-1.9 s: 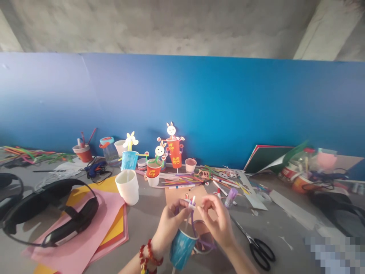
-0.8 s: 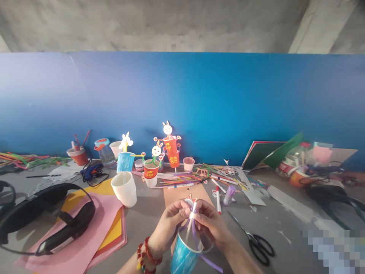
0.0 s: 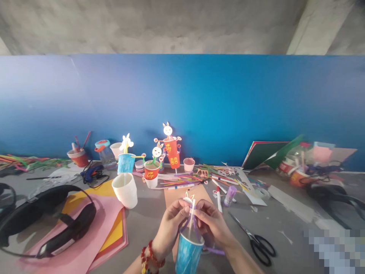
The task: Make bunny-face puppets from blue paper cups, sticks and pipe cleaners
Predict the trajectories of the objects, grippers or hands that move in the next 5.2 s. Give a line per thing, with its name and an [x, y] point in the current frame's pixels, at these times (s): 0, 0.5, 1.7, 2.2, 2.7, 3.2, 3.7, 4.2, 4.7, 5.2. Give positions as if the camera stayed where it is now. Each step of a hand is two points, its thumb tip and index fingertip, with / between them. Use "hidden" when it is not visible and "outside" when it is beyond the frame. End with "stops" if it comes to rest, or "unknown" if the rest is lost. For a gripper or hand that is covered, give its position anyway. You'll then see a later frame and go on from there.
blue paper cup with stick and purple pipe cleaners: [189, 254] [185, 250] [187, 248] [186, 249] [189, 250] [189, 250] [189, 250] [189, 250] [185, 244] [185, 243]
paper bunny face cutout: [188, 202] [181, 203] [184, 202] [183, 203] [186, 203] [186, 203] [187, 203] [186, 203] [181, 200] [181, 200]
left hand: [190, 208]/[189, 211] [184, 204]/[179, 193] [188, 209]/[191, 209] [188, 210]/[189, 212] [191, 215]/[196, 212] [191, 214]/[195, 211] [191, 214]/[196, 211] [191, 214]/[195, 212] [187, 208]/[188, 210] [186, 207]/[187, 209]
right hand: [195, 210]/[198, 215] [197, 207]/[199, 212] [196, 206]/[197, 211] [194, 208]/[195, 212] [193, 210]/[196, 217] [193, 209]/[196, 217] [195, 211]/[197, 218] [197, 210]/[197, 217] [201, 206]/[204, 215] [198, 205]/[196, 205]

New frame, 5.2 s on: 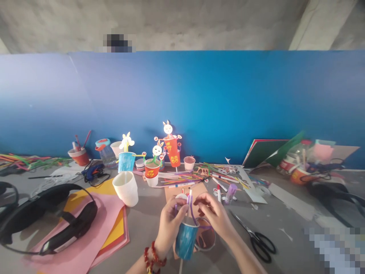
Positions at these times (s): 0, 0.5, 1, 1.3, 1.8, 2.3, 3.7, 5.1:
blue paper cup with stick and purple pipe cleaners: [186, 241] [189, 252] [189, 252] [188, 249] [192, 249] stops
paper bunny face cutout: [181, 198] [189, 202] [194, 202] [200, 196] [196, 206] [198, 205] [195, 203] [193, 202]
left hand: [187, 205]/[188, 207] [194, 213]/[195, 216] [194, 213]/[194, 217] [189, 208]/[189, 211] [191, 209]/[192, 207] [192, 210]/[193, 208] stops
right hand: [199, 203]/[197, 203] [197, 204]/[199, 207] [198, 201]/[200, 204] [204, 195]/[205, 198] [200, 202]/[200, 203] [201, 200]/[199, 199] [197, 199]/[199, 200] [196, 204]/[197, 208]

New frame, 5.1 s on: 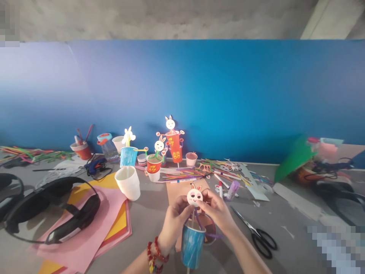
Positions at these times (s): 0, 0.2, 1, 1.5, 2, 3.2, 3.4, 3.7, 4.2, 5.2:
blue paper cup with stick and purple pipe cleaners: [193, 246] [193, 247] [192, 249] [193, 248] [195, 244] [193, 242] [192, 242] [194, 242] [193, 243] [187, 217]
paper bunny face cutout: [194, 198] [195, 198] [194, 199] [198, 199] [200, 197] [201, 196] [200, 196] [200, 196] [199, 197] [187, 177]
left hand: [196, 205]/[195, 202] [196, 205]/[196, 202] [194, 202]/[194, 205] [198, 206]/[196, 207] [204, 216]/[203, 219] [198, 209]/[202, 217] [198, 209]/[200, 215] [199, 209]/[201, 215] [197, 206]/[198, 216] [188, 203]/[189, 195]
right hand: [198, 200]/[199, 203] [196, 200]/[197, 203] [196, 200]/[198, 205] [196, 200]/[195, 200] [195, 200]/[196, 202] [196, 197]/[195, 198] [196, 198]/[194, 197] [196, 198]/[195, 197] [194, 202]/[194, 201] [210, 195]/[202, 198]

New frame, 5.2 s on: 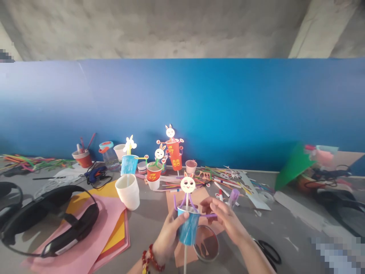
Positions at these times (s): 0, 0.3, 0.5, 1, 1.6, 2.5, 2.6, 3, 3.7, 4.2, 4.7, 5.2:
blue paper cup with stick and purple pipe cleaners: [188, 227] [187, 226] [187, 227] [187, 230] [187, 237] [187, 230] [187, 230] [187, 228] [184, 220] [185, 214] [173, 216] [171, 218]
paper bunny face cutout: [188, 185] [185, 183] [186, 183] [189, 185] [193, 189] [189, 187] [188, 187] [186, 185] [185, 182] [187, 180] [180, 182] [176, 183]
thin roll of tape: [206, 244] [206, 244] [206, 244] [206, 244] [206, 244] [206, 244] [206, 244] [206, 244] [206, 244] [206, 244] [206, 240] [200, 217]
left hand: [188, 212]/[189, 204] [186, 211]/[189, 204] [186, 211]/[189, 206] [185, 209]/[193, 212] [187, 219]/[195, 216] [187, 220]/[188, 203] [188, 221]/[188, 204] [185, 214]/[186, 202] [186, 209]/[180, 196] [189, 205]/[186, 197] [178, 207]/[178, 200] [172, 209]/[171, 197]
right hand: [210, 203]/[203, 207] [201, 214]/[202, 215] [202, 214]/[202, 217] [199, 217]/[195, 216] [201, 225]/[197, 228] [199, 219]/[192, 214] [199, 219]/[193, 214] [200, 215]/[192, 211] [200, 206]/[197, 206] [200, 209]/[198, 211] [207, 224]/[200, 224] [207, 208]/[202, 204]

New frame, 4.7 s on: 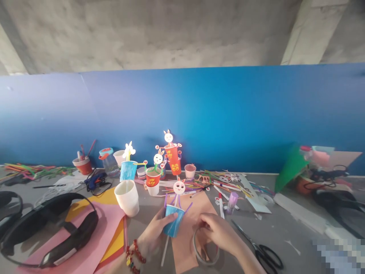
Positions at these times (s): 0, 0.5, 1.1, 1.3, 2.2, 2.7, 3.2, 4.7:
blue paper cup with stick and purple pipe cleaners: [173, 221] [170, 224] [174, 228] [179, 233] [180, 236] [180, 234] [181, 234] [186, 231]
thin roll of tape: [206, 246] [199, 222] [195, 223] [195, 223] [195, 223] [195, 223] [195, 223] hidden
left hand: [177, 213]/[177, 205] [171, 215]/[170, 203] [176, 222]/[176, 204] [179, 229]/[181, 210] [178, 225]/[182, 211] [178, 226]/[180, 212] [175, 223]/[179, 211] [171, 217]/[171, 213]
right hand: [207, 230]/[199, 230] [207, 213]/[202, 209] [188, 217]/[187, 215] [187, 225]/[187, 220] [191, 227]/[191, 221] [195, 216]/[193, 217] [195, 216]/[193, 218] [191, 229]/[190, 211]

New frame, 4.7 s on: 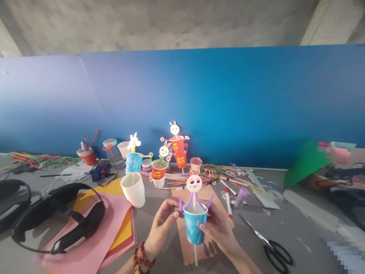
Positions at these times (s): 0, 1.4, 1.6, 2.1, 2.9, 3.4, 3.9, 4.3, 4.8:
blue paper cup with stick and purple pipe cleaners: [195, 225] [180, 216] [178, 214] [177, 217] [179, 215] stops
paper bunny face cutout: [194, 183] [182, 181] [180, 182] [180, 187] stops
left hand: [178, 211]/[179, 207] [176, 204]/[175, 197] [174, 204]/[173, 197] [174, 205]/[171, 201] [174, 206]/[167, 190] [173, 205]/[167, 190] [173, 206]/[170, 189] [180, 218]/[187, 209] [175, 210]/[179, 215]
right hand: [201, 224]/[198, 205] [204, 224]/[204, 221] [207, 226]/[205, 228] [211, 213]/[209, 218] [253, 183]/[253, 186] [248, 179]/[248, 181] [231, 173]/[232, 171] [235, 181]/[234, 185] [232, 176]/[228, 175]

